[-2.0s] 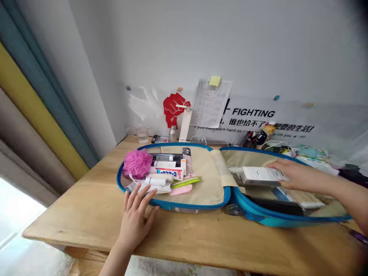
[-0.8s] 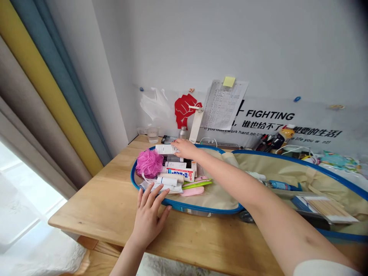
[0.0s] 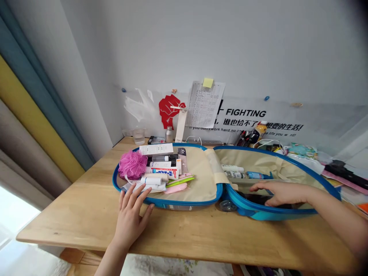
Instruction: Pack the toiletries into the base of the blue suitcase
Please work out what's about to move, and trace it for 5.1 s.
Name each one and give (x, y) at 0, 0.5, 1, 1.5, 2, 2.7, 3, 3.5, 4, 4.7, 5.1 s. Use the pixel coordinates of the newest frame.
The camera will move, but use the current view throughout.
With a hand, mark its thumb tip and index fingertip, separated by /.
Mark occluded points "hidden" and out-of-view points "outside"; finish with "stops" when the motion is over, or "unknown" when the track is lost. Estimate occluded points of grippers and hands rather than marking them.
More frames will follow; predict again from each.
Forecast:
black cylindrical bottle: (266, 201) (263, 192) (194, 177) (149, 186) (157, 189) stops
slim white tube: (232, 169) (232, 169) (232, 169) (232, 169) (232, 169) (232, 169) (230, 166) (231, 166) (238, 144) (152, 159) (151, 161)
left hand: (148, 202)/(150, 187) (148, 202)/(150, 187) (149, 203)/(143, 184) (151, 201)/(144, 184) (156, 191)/(158, 178) (155, 191)/(158, 181) (155, 190)/(158, 180) (154, 190)/(157, 180) stops
right hand: (268, 201)/(251, 192) (277, 199)/(262, 189) (198, 181)/(191, 169) (152, 196)/(152, 180) (174, 177)/(171, 168) (229, 169)/(226, 165) (226, 169)/(227, 167) (230, 172)/(230, 168) (241, 144)/(240, 140) (153, 164)/(150, 159) (152, 161)/(148, 156)

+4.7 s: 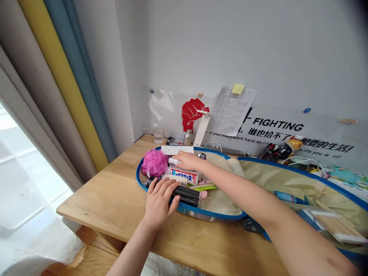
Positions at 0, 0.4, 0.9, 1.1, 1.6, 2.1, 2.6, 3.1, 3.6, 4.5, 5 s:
clear bottle with white label and cap: (264, 192) (264, 192) (264, 192) (264, 192) (262, 191) (271, 165) (182, 170) (177, 173) (180, 172) stops
small blue bottle: (286, 197) (286, 197) (286, 197) (286, 197) (286, 197) (286, 197) (286, 197) (286, 197) (286, 197) (280, 176) (183, 176)
right hand: (175, 166)/(171, 160) (174, 162)/(171, 157) (262, 174)/(256, 174) (277, 191)/(266, 188) (271, 196)/(258, 190) (279, 169)/(276, 166) (189, 175)/(186, 166) (180, 179)/(180, 169) (228, 153)/(225, 153) (280, 181)/(277, 176) (185, 181)/(184, 171)

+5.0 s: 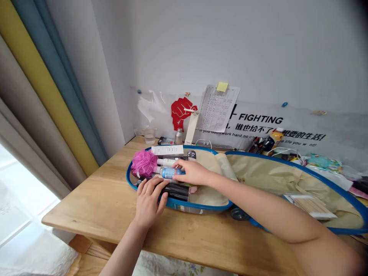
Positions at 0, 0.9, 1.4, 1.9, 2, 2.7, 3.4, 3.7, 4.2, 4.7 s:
tiny clear bottle: (241, 181) (241, 181) (241, 181) (239, 178) (238, 178) (216, 152) (194, 163) (194, 162) (195, 158) (195, 158)
left hand: (164, 191)/(168, 181) (168, 189)/(168, 175) (173, 183)/(173, 174) (168, 190)/(170, 174) (168, 192)/(170, 176) stops
right hand: (173, 177)/(172, 168) (202, 148)/(196, 146) (264, 174)/(260, 175) (236, 179)/(238, 177) (236, 180)/(237, 177) (216, 154)/(209, 151) (190, 164)/(191, 163) (190, 165)/(191, 164) (192, 157)/(193, 157) (192, 157)/(194, 158)

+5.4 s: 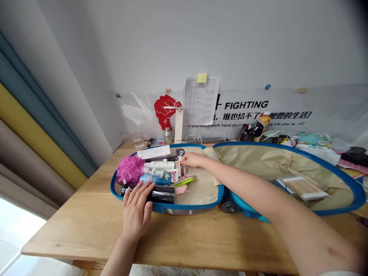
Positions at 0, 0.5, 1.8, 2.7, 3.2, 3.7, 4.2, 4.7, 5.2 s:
pack of cotton swabs: (304, 189) (304, 189) (304, 189) (304, 189) (304, 189) (260, 172) (214, 154) (183, 175) (184, 177)
right hand: (180, 163)/(182, 163) (179, 152)/(180, 152) (180, 152)/(181, 155) (181, 159)/(184, 160) (256, 148)/(256, 147) unknown

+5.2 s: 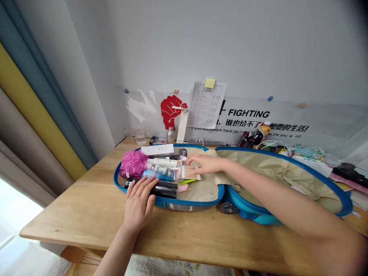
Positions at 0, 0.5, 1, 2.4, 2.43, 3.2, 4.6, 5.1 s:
pack of cotton swabs: (190, 172) (149, 169) stops
blue and white box: (289, 191) (289, 191) (288, 196) (180, 173) (180, 173) (139, 168) stops
blue suitcase: (224, 182) (224, 182) (224, 182) (224, 182) (224, 182) (224, 182) (171, 175) (158, 173)
left hand: (152, 192)/(158, 179) (152, 193)/(158, 179) (152, 192)/(158, 180) (151, 193)/(157, 179) (151, 192)/(157, 179) (163, 197)/(167, 181) (133, 195)/(138, 192) (119, 188)/(124, 183)
right hand: (191, 177)/(187, 169) (279, 180)/(270, 174) (297, 197)/(281, 187) (190, 170)/(176, 170) (190, 171)/(176, 170) (267, 191)/(258, 182) (208, 205)/(206, 208) (205, 212)/(200, 200)

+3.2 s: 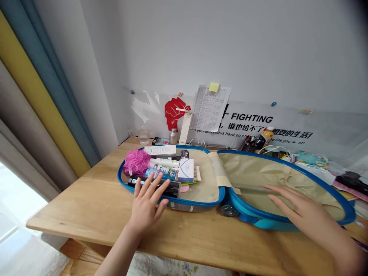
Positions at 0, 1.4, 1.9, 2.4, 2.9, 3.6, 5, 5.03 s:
blue and white box: (186, 169) (186, 169) (186, 169) (137, 160) (139, 158) (231, 187) (236, 195) (236, 195)
blue suitcase: (224, 183) (173, 175) (161, 173) stops
left hand: (166, 196)/(170, 180) (137, 192)/(141, 190) (123, 185)/(128, 181) (138, 159)/(128, 153) (139, 159)/(129, 150) (227, 197)/(224, 177) (152, 142)/(150, 131) (145, 141)/(143, 130)
right hand: (268, 195)/(259, 186) (209, 205)/(207, 209) (206, 212)/(201, 200) (265, 208)/(261, 190) (267, 208)/(261, 192) (267, 208)/(260, 194) (260, 211)/(253, 196) (260, 211)/(253, 196)

